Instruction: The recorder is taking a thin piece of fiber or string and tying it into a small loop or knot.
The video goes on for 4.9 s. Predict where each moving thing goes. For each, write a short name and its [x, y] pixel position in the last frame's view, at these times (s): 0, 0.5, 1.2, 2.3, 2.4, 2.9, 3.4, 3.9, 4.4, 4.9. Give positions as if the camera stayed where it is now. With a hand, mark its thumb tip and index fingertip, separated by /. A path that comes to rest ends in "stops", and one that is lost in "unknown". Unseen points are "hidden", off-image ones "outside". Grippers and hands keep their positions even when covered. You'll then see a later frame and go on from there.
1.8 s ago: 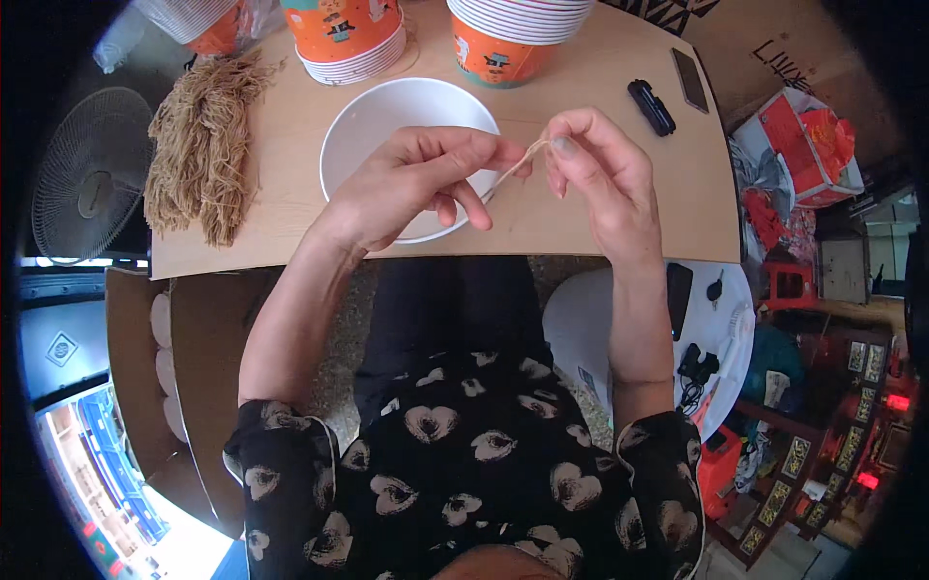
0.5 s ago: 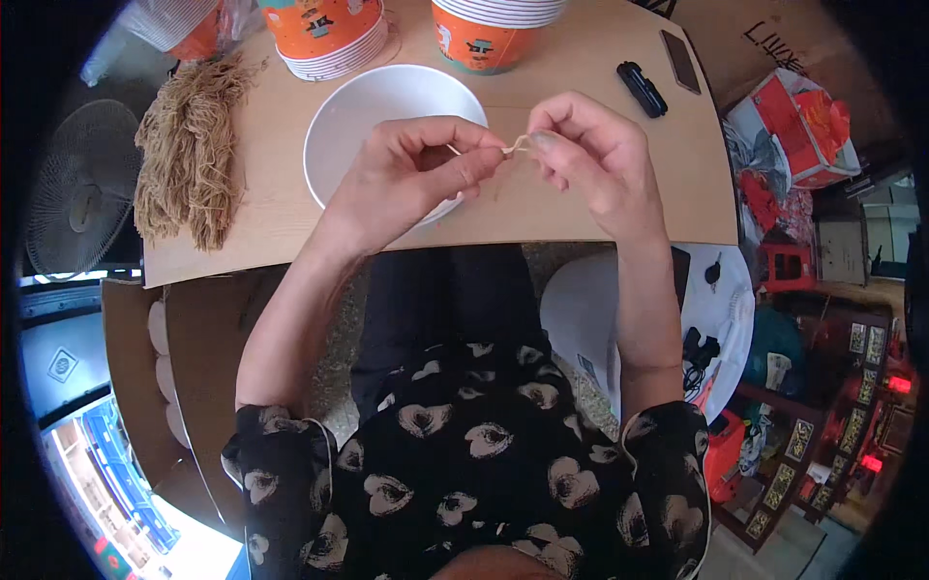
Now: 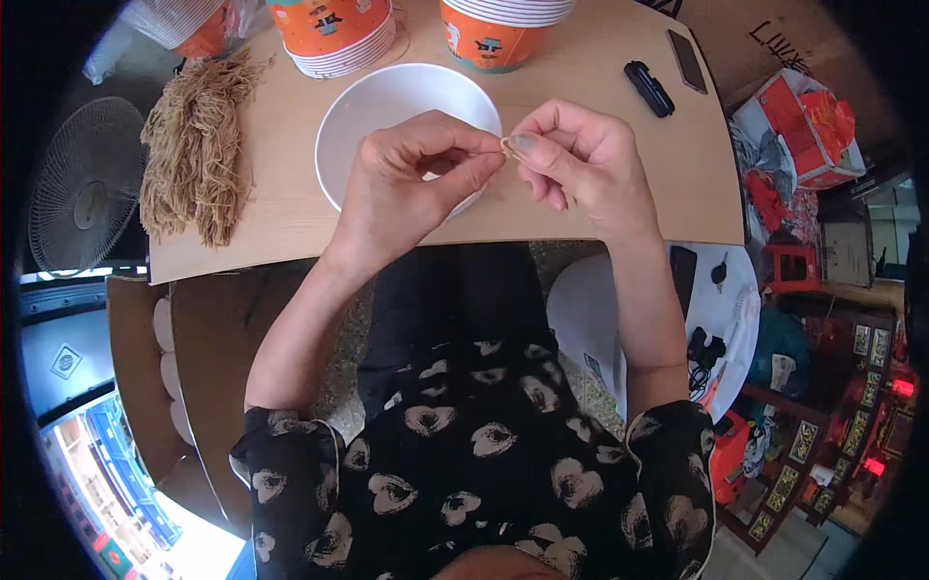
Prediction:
thin tan twine strand: [507, 146] [500, 150] [487, 156] [494, 182] [497, 178] [498, 176] [500, 172] [492, 175] [491, 175] [485, 172]
left hand: [490, 166]/[497, 153] [487, 161]/[488, 144] [476, 161]/[480, 150] [490, 170]/[498, 176] [488, 169]/[497, 174] [489, 165]/[496, 172] [490, 163]/[496, 160] [488, 158]/[494, 164] [490, 157]/[495, 171] [488, 158]/[490, 178]
right hand: [521, 139]/[515, 148] [512, 138]/[508, 154] [515, 147]/[509, 151] [512, 161]/[509, 153] [509, 162]/[505, 155] [514, 175]/[522, 161] [511, 173]/[518, 160] [505, 177]/[511, 163] [507, 177]/[506, 166] [504, 172]/[505, 159]

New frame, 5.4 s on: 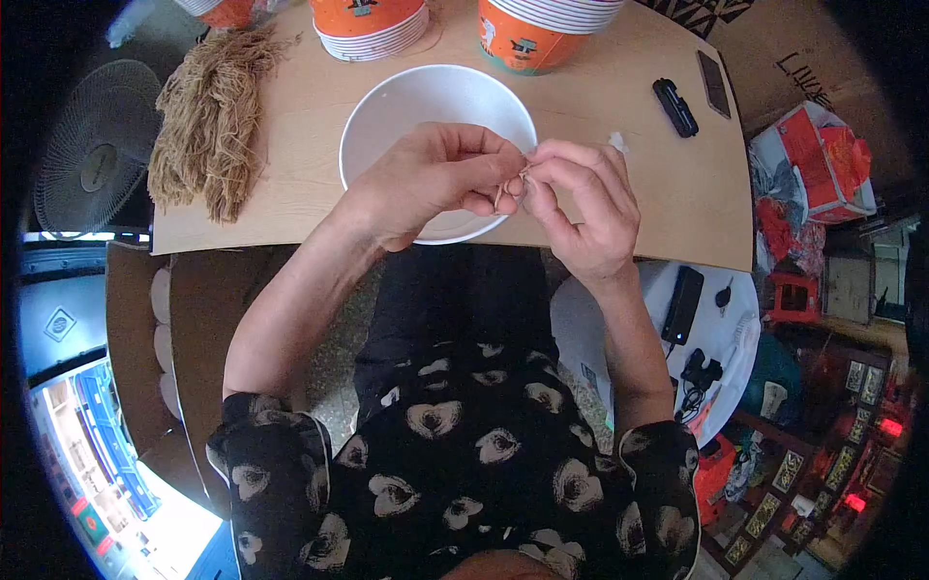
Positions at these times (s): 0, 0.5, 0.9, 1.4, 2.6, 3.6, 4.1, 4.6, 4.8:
thin tan twine strand: [520, 178] [520, 180] [524, 177] [531, 168] [535, 166] [529, 180] stops
left hand: [515, 157]/[521, 172] [515, 166]/[521, 169] [514, 165]/[519, 170] [520, 172]/[525, 172] [527, 173]/[530, 179] [521, 180]/[524, 170] stops
right hand: [537, 177]/[543, 168] [537, 183]/[545, 176] [534, 181]/[545, 172] [545, 173]/[542, 164] [555, 173]/[543, 168] [536, 187]/[539, 172] [544, 182]/[541, 177] [567, 171]/[547, 158] [555, 175]/[539, 161]

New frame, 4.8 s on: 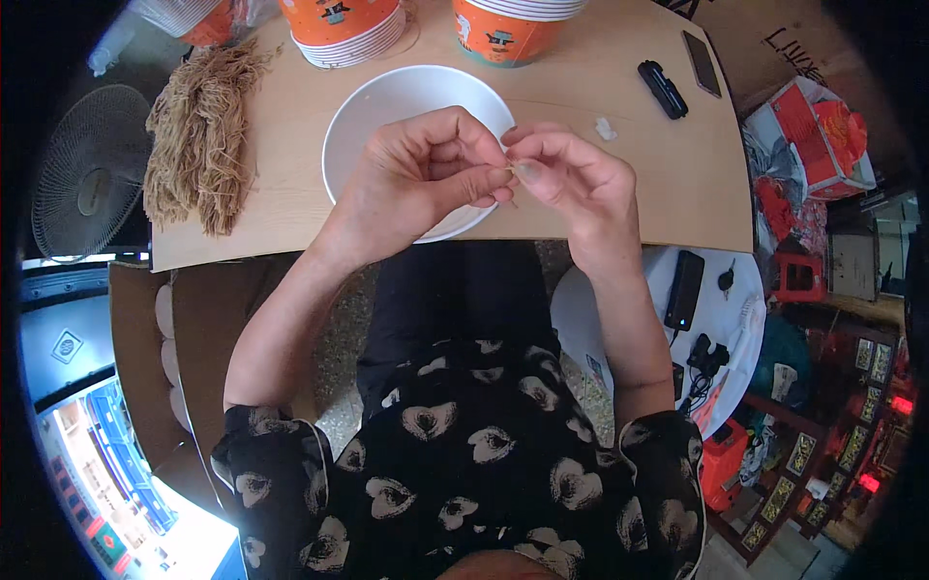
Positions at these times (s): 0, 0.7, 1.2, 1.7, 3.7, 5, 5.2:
left hand: [497, 178]/[497, 168] [503, 179]/[502, 168] [501, 175]/[502, 162] [493, 161]/[499, 155] [490, 155]/[492, 160] stops
right hand: [532, 165]/[517, 152] [527, 172]/[522, 161] [536, 159]/[525, 150] [522, 172]/[539, 157] [520, 163]/[529, 154] [552, 148]/[561, 141] [523, 163]/[529, 149]

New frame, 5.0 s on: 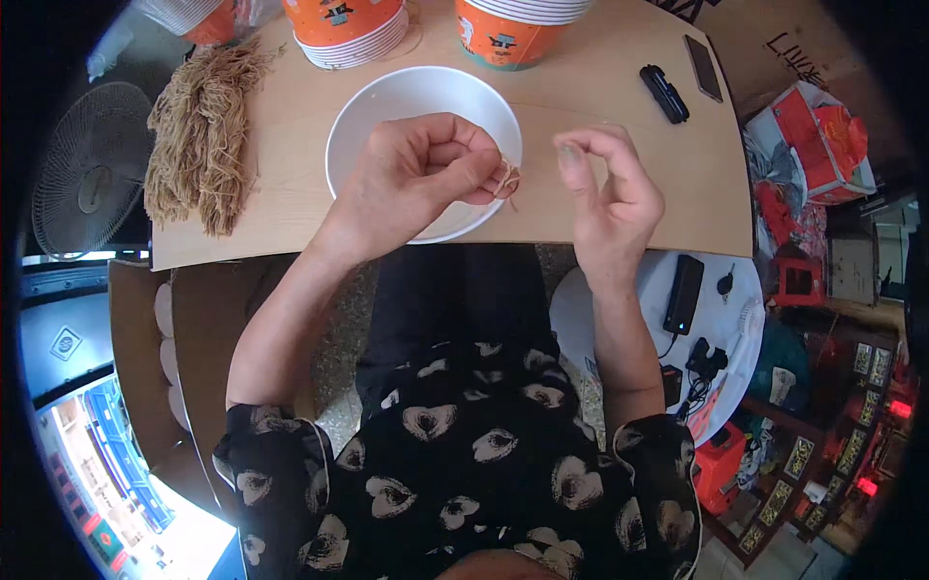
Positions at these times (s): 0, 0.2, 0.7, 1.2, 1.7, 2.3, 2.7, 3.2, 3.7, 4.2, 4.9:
thin tan twine strand: [507, 178] [507, 174] [515, 175] [496, 148] [492, 137] [498, 145] [501, 148] [507, 157] [503, 164] [504, 160] [493, 149]
left hand: [493, 157]/[499, 163] [494, 159]/[499, 165] [493, 182]/[504, 161] [477, 156]/[472, 119] [484, 139]/[477, 84] [479, 147]/[470, 109] [486, 146]/[479, 110] [485, 156]/[481, 131] [486, 156]/[491, 142] [485, 158]/[485, 141] [470, 140]/[467, 126]
right hand: [554, 154]/[563, 147] [525, 169]/[531, 155] [517, 203]/[511, 157] [520, 159]/[517, 116] [508, 136]/[511, 122] [562, 145]/[559, 137] [504, 161]/[502, 137] [564, 180]/[562, 178] [530, 175]/[529, 147] [541, 173]/[542, 167] [607, 136]/[617, 129]

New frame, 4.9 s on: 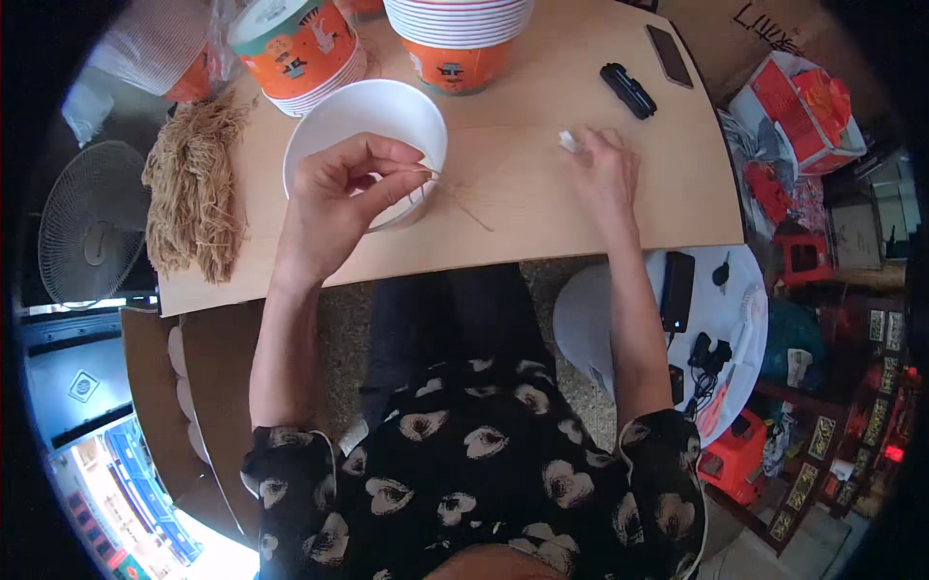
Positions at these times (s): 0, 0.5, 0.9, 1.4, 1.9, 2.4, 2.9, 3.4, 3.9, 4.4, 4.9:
thin tan twine strand: [441, 183] [437, 177] [442, 174] [447, 167] [460, 168] [491, 172] [491, 188] [467, 171] [464, 182] [459, 175] [452, 175]
paper bucket with white interior: [366, 154] [366, 154] [366, 154] [366, 154] [366, 154] [356, 170] [363, 170] [344, 161] [336, 170] stops
left hand: [418, 178]/[414, 165] [413, 175]/[414, 155] [420, 175]/[422, 156] [435, 178]/[446, 155] [435, 167]/[444, 148] [471, 155]/[495, 151] [478, 182]/[481, 192] [435, 183]/[437, 194] [446, 190]/[446, 195] [437, 182]/[438, 194] [426, 186]/[429, 201]
right hand: [573, 145]/[583, 136] [581, 142]/[582, 131] [452, 184]/[448, 173] [485, 164]/[478, 164] [489, 164]/[479, 179] [489, 150]/[487, 158] [502, 168]/[498, 169] [500, 186]/[497, 173] [480, 183]/[484, 179] [502, 144]/[511, 165] [522, 143]/[512, 139]

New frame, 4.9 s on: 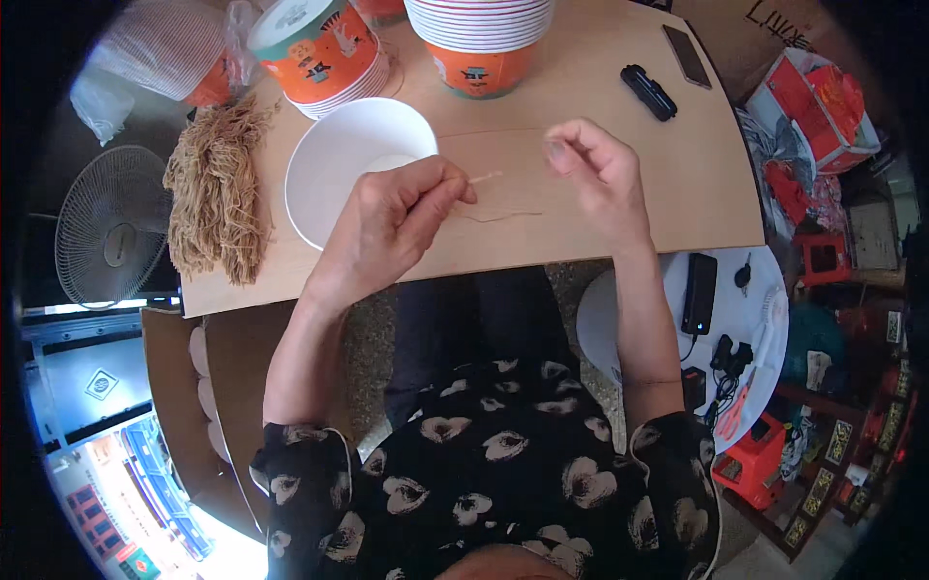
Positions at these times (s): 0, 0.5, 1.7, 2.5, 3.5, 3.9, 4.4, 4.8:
thin tan twine strand: [479, 178] [474, 175] [448, 181] [437, 179] [431, 190] [423, 190] stops
paper bucket with white interior: [361, 175] [361, 175] [358, 176] [350, 185] [340, 194] stops
left hand: [454, 189]/[457, 204] [452, 171]/[459, 195] [432, 174]/[446, 196] [414, 184]/[434, 187] [414, 202]/[410, 169] [410, 205]/[408, 168] [404, 197]/[407, 174] [402, 199]/[414, 191]
right hand: [546, 146]/[536, 142] [489, 182]/[491, 175] [480, 169]/[478, 162] [463, 167]/[460, 163] [436, 167]/[433, 167] [437, 177]/[428, 184] [422, 176]/[424, 195] [426, 162]/[411, 155]

